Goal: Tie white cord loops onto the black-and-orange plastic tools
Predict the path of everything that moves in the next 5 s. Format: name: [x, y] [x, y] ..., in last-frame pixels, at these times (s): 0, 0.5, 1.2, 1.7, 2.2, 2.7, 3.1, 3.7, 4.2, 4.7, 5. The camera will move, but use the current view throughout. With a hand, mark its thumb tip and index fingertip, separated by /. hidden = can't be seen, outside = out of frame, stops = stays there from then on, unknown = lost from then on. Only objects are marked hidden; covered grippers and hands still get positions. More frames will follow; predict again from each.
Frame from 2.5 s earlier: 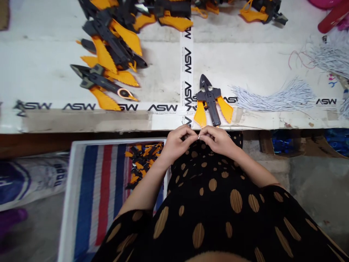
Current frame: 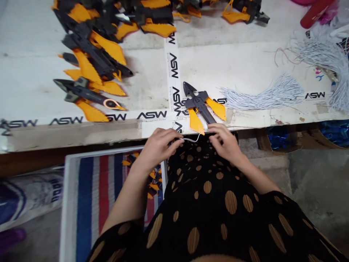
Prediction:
black-and-orange plastic toy plane: [200, 104] [194, 103] stops
white cord: [191, 140] [219, 131] [200, 144] [204, 145] [204, 144] [207, 144] [213, 141] [213, 137] [213, 137] [222, 128] [211, 131]
left hand: [182, 142]/[182, 141] [212, 129]/[211, 123] [210, 121]/[211, 123] [207, 122]/[207, 123] [207, 122]/[208, 126] [211, 121]/[210, 123] [211, 120]/[209, 124] [214, 122]/[212, 126] [215, 116]/[219, 107] [216, 125]/[221, 117] [209, 129]/[211, 134]
right hand: [211, 138]/[206, 134] [227, 131]/[223, 131] [199, 151]/[195, 148] [213, 144]/[209, 139] [219, 138]/[215, 134] [221, 135]/[217, 132] [221, 132]/[217, 130] [221, 128]/[217, 125] [229, 120]/[227, 121] [230, 122]/[230, 123] [215, 132]/[214, 133]

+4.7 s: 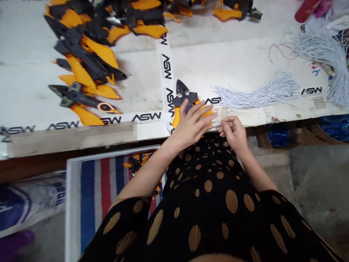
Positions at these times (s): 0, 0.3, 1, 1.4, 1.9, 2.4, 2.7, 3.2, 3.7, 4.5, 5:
black-and-orange plastic toy plane: [187, 104] [187, 104] [187, 104] [187, 104] [187, 104] [187, 104] [187, 104] [187, 104] [189, 106] [96, 165] hidden
white cord: [216, 127] [204, 131] [206, 133] [205, 135] [205, 136] [202, 134] [201, 137] [204, 136] [212, 129] [133, 176] hidden
left hand: [210, 125]/[215, 116] [203, 129]/[205, 134] [205, 134]/[204, 135] [206, 134]/[201, 137] [203, 137]/[203, 139] [198, 138]/[201, 138] [199, 139]/[199, 141] [202, 139]/[203, 138] [197, 124]/[195, 119] [121, 174]/[96, 172] [118, 105]/[85, 95]
right hand: [224, 121]/[224, 122] [209, 131]/[208, 132] [206, 132]/[206, 135] [206, 135]/[205, 138] [205, 136]/[206, 137] [202, 138]/[203, 140] [200, 140]/[203, 141] [203, 138]/[206, 140] [222, 123]/[221, 120] [236, 102]/[237, 94] [223, 111]/[223, 110]

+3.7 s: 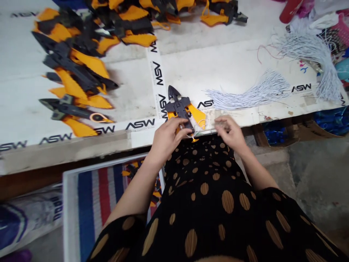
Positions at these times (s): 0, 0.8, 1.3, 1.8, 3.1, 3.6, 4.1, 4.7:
black-and-orange plastic toy plane: [181, 110] [91, 176] hidden hidden hidden hidden hidden hidden
black-and-orange plastic toy plane: [69, 110] [69, 110] [55, 109] [112, 115] [178, 105] stops
white cord: [205, 132] [131, 184] hidden hidden hidden hidden hidden hidden
white cord: hidden hidden [213, 113] [214, 117] [188, 134] [188, 135] [189, 135] [176, 139]
left hand: [190, 127]/[188, 122] [117, 183]/[91, 183] [110, 115]/[75, 107] [119, 131]/[119, 126] [189, 137]/[189, 136] [188, 138]/[188, 137] [190, 138]/[189, 137] [162, 140]/[164, 142]
right hand: [215, 125]/[214, 122] [228, 103]/[228, 95] [215, 112]/[216, 112] [216, 119]/[214, 117] [191, 136]/[191, 137] [191, 136]/[193, 138] [193, 136]/[191, 134] [190, 138]/[186, 133]

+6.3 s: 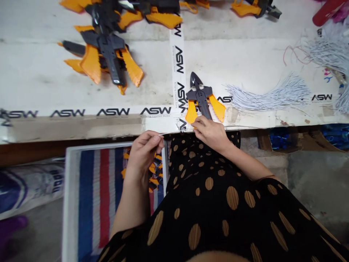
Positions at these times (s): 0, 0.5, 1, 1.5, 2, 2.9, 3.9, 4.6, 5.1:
black-and-orange plastic toy plane: [201, 98] [201, 100] [201, 100] [201, 100] [201, 100] [201, 100] [201, 100] [195, 101] [194, 101]
white cord: [176, 132] [187, 129] [190, 134] [191, 139] [192, 135] [194, 134] [217, 129] [199, 143] [203, 142]
left hand: [161, 137]/[160, 139] [185, 132]/[187, 131] [191, 136]/[187, 137] [192, 139]/[189, 141] [188, 135]/[189, 139] [190, 136]/[190, 133] [219, 132]/[219, 122] [211, 119]/[212, 120] [211, 120]/[211, 123]
right hand: [195, 128]/[193, 126] [186, 133]/[187, 131] [188, 134]/[190, 136] [189, 141]/[191, 141] [194, 138]/[196, 139] [195, 134]/[197, 136] [223, 128]/[220, 129] [198, 150]/[194, 148] [215, 141]/[211, 138]

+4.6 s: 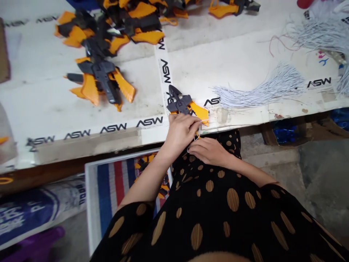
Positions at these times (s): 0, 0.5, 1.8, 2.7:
white cord: [191, 148] [195, 146] [208, 127] [202, 135]
left hand: [200, 122]/[202, 123] [200, 123]/[202, 126] [205, 127]/[208, 124] [199, 138]/[200, 137]
right hand: [191, 154]/[188, 152] [207, 143]/[203, 141] [211, 125]/[212, 125] [199, 136]/[202, 136]

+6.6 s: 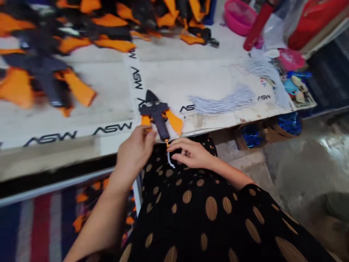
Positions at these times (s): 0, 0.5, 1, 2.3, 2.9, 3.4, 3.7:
black-and-orange plastic toy plane: [156, 115] [147, 118] [72, 217] hidden hidden hidden hidden
black-and-orange plastic toy plane: [43, 69] [43, 69] [43, 69] [149, 108] [154, 110] stops
white cord: [170, 159] [179, 143] [115, 214] hidden hidden hidden hidden
white cord: hidden hidden [198, 112] [174, 139] stops
left hand: [156, 135]/[150, 130] [154, 140]/[139, 127] [75, 236]/[61, 234] [173, 144]/[166, 139] [172, 145]/[170, 142] [175, 144]/[172, 142] [175, 144]/[173, 142]
right hand: [172, 156]/[166, 152] [199, 113]/[198, 114] [198, 114]/[198, 114] [177, 139]/[175, 139] [177, 142]/[175, 143] stops

